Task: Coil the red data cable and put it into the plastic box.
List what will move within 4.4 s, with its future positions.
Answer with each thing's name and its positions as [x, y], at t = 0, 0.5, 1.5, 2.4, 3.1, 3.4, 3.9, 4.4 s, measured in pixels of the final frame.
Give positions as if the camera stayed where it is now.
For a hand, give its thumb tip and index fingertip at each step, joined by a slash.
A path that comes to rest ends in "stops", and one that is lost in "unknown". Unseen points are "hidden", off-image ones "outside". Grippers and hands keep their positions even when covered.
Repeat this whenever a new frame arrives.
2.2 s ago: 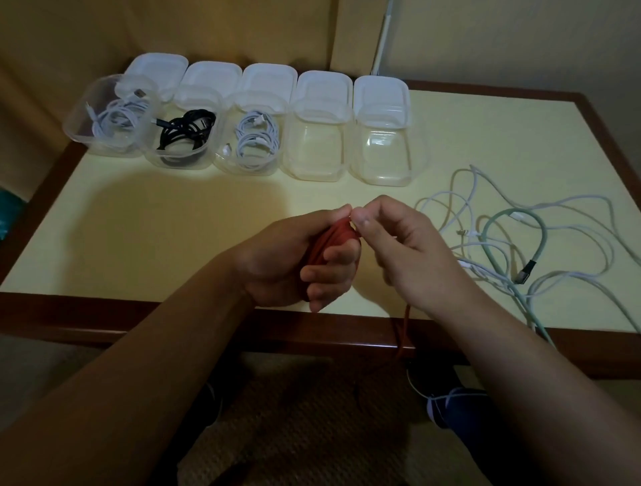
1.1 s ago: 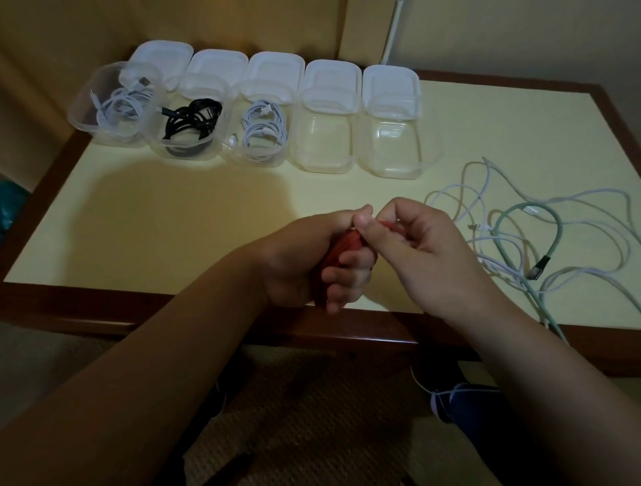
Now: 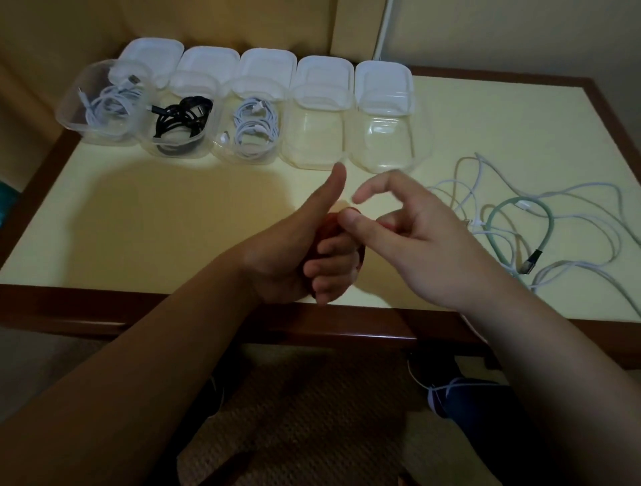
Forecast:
red data cable: [334, 240] [350, 262] [338, 227] [317, 228] [321, 217] [318, 221] [318, 221] [333, 233]
left hand: [355, 176]/[325, 250] [376, 214]/[327, 259] [343, 175]/[327, 218] [329, 162]/[308, 215] [314, 159]/[306, 207] [315, 160]/[300, 209] [313, 171]/[302, 212] [330, 168]/[321, 221]
right hand: [347, 212]/[356, 215] [349, 219]/[352, 249] [337, 179]/[344, 211] [380, 204]/[360, 213] [362, 196]/[348, 210] [357, 209]/[365, 236] [356, 217]/[344, 230] [311, 262]/[315, 264]

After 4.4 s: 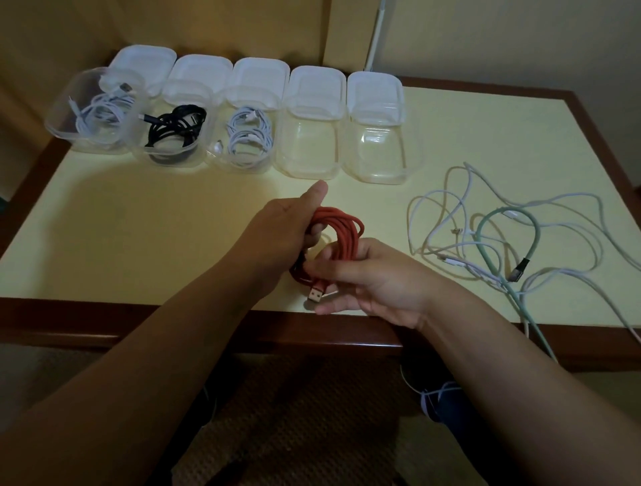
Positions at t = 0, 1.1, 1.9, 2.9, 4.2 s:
red data cable: [329, 243] [302, 251] [338, 240] [357, 186] [350, 226]
left hand: [324, 179]/[317, 232] [308, 180]/[298, 205] [353, 226]/[314, 239] [313, 204]/[298, 221] [343, 245]/[354, 232]
right hand: [306, 273]/[310, 275] [311, 307]/[319, 294] [346, 213]/[355, 238] [385, 159]/[384, 189] [341, 196]/[349, 233]

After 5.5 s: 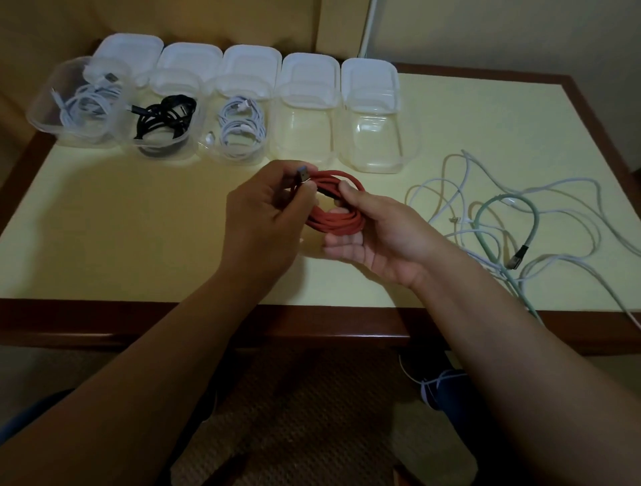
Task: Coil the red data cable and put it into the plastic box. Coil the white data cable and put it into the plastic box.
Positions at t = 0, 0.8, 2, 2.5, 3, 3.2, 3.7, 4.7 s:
red data cable: [330, 202] [343, 222] [309, 99] [304, 113] [305, 124] [302, 125] [308, 119] [308, 119]
white data cable: [548, 238] [548, 238] [548, 238] [548, 238] [548, 238] [548, 238] [548, 238] [523, 232]
left hand: [302, 182]/[313, 171] [325, 204]/[322, 190] [285, 195]/[278, 180] [283, 192]/[278, 182] [286, 196]/[281, 186] [287, 199]/[283, 188] [297, 200]/[295, 191] [352, 201]/[350, 216]
right hand: [337, 187]/[329, 214] [337, 215]/[327, 219] [309, 97]/[323, 81] [304, 106]/[322, 106] [299, 128]/[303, 95] [299, 152]/[295, 104] [309, 113]/[320, 76] [415, 215]/[411, 251]

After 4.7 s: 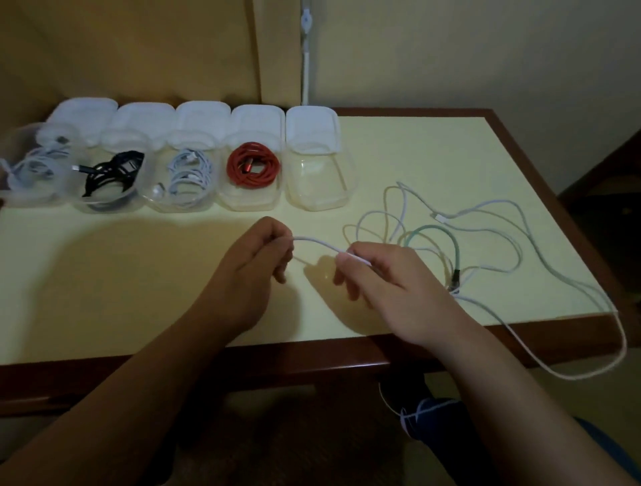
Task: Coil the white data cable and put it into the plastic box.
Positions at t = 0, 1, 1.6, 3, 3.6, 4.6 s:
white data cable: [421, 263] [312, 240] [323, 244] [326, 248] [273, 212] [248, 219]
left hand: [285, 242]/[287, 256] [170, 186]/[161, 214] [213, 189]/[237, 193] [333, 256]/[334, 238] [218, 198]/[217, 211] [214, 187]/[218, 218]
right hand: [338, 252]/[342, 284] [356, 247]/[371, 271] [357, 257]/[370, 282] [340, 236]/[345, 237] [359, 243]/[362, 260] [339, 255]/[351, 250]

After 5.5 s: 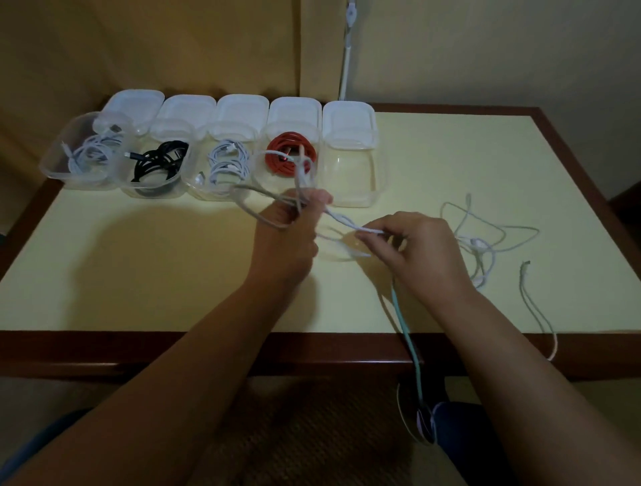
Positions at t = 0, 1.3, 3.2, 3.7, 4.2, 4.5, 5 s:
white data cable: [298, 205] [281, 217] [319, 232] [344, 238] [427, 201] [441, 210] [432, 209]
green braided cable: [409, 341] [409, 341] [471, 268] [468, 239] [465, 219] [467, 239] [494, 275]
thin white cable: [486, 238] [486, 238] [494, 233] [469, 167] [451, 116] [471, 193] [503, 254]
left hand: [318, 197]/[327, 206] [296, 214]/[294, 232] [322, 227]/[318, 244] [360, 227]/[359, 256] [440, 201]/[439, 214] [448, 210]/[458, 217] [440, 204]/[447, 215]
right hand: [362, 232]/[359, 232] [370, 253]/[358, 225] [495, 140]/[498, 134] unknown

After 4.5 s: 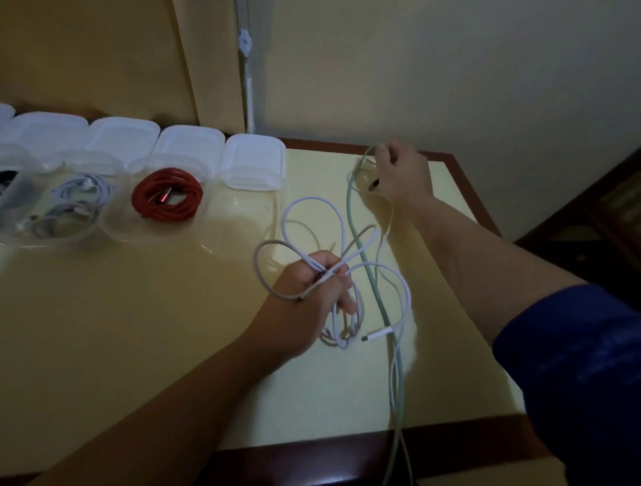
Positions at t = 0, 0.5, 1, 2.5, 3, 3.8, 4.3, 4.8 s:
white data cable: [333, 276] [323, 272] [346, 238] [225, 242] [97, 414] [138, 439] [123, 445] outside
green braided cable: [379, 296] [403, 340] [396, 307] [384, 232] stops
thin white cable: [386, 240] [415, 310] [398, 239] [428, 177] stops
left hand: [342, 274]/[350, 286] [334, 266]/[340, 281] [351, 229]/[358, 247] [241, 243]/[245, 266] [175, 388]/[163, 385] [113, 343]/[109, 403] [91, 343]/[22, 440] [6, 272]/outside
right hand: [383, 148]/[381, 165] [361, 268]/[385, 250] [390, 173]/[391, 175] [332, 211]/[324, 233] [57, 355]/[65, 369] [179, 306]/[226, 266] [171, 293]/[189, 223] [82, 389]/[50, 442]

